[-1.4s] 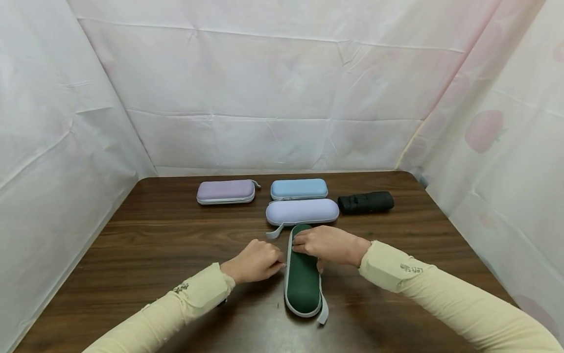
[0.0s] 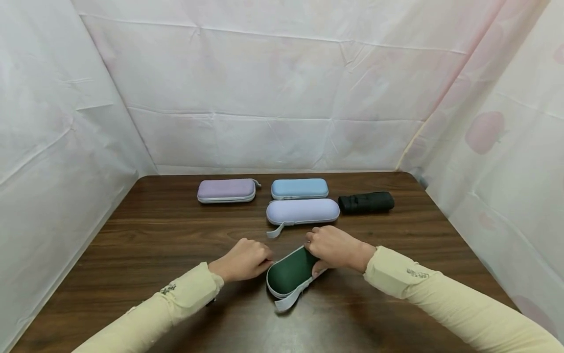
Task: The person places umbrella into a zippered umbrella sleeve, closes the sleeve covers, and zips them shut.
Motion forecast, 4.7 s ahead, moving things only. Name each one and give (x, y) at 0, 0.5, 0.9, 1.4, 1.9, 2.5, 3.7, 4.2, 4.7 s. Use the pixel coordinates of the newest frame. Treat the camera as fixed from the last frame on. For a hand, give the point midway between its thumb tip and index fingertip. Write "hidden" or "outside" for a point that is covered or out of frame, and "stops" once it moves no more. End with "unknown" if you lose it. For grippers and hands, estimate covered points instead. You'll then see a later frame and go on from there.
dark green zippered case: (300, 268) (301, 266) (303, 264) (304, 260) (305, 256) (306, 256) (307, 247) (303, 235) (304, 235)
left hand: (267, 267) (260, 270) (257, 268) (255, 267) (260, 271) (273, 275) (279, 248) (275, 237) (275, 235)
right hand: (310, 265) (309, 261) (310, 261) (310, 259) (310, 257) (310, 256) (329, 248) (323, 236) (325, 235)

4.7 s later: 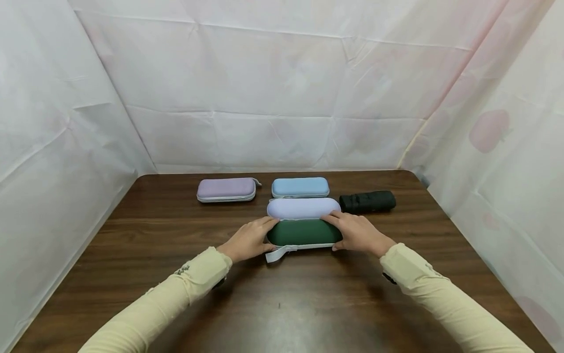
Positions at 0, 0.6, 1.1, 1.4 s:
left hand: (276, 235) (247, 214) (211, 191) unknown
right hand: (326, 235) (356, 225) (377, 207) unknown

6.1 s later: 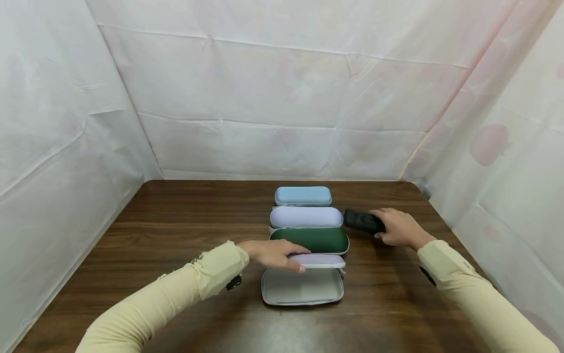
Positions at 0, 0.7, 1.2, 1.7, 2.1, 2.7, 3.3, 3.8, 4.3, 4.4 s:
black folded umbrella: hidden (390, 269) (375, 290) (331, 293) (313, 286) (304, 285) (303, 290) (303, 290) hidden hidden

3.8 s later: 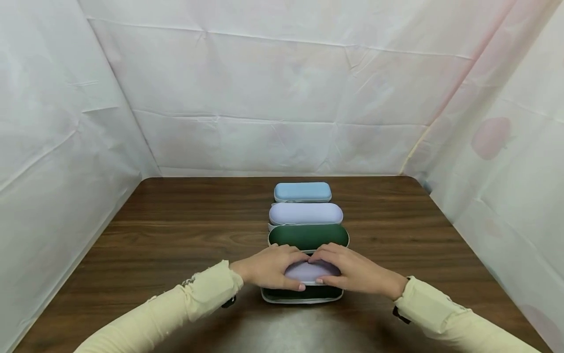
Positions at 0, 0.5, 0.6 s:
left hand: (308, 276) (306, 287) (306, 288)
right hand: (312, 275) (310, 287) (311, 288)

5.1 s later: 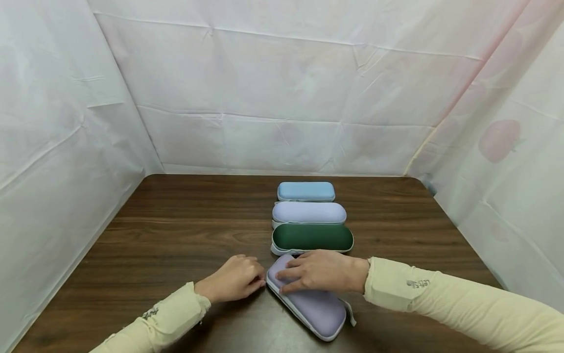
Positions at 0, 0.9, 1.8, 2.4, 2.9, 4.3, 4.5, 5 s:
mauve zippered case: (307, 296) (304, 305) (296, 311) (290, 310) (291, 310) (307, 285) stops
left hand: (259, 286) (263, 284) (268, 285) (270, 287) (272, 285) (256, 286) (257, 290) (265, 305)
right hand: (292, 290) (300, 295) (300, 304) (299, 305) (301, 300) (317, 290) stops

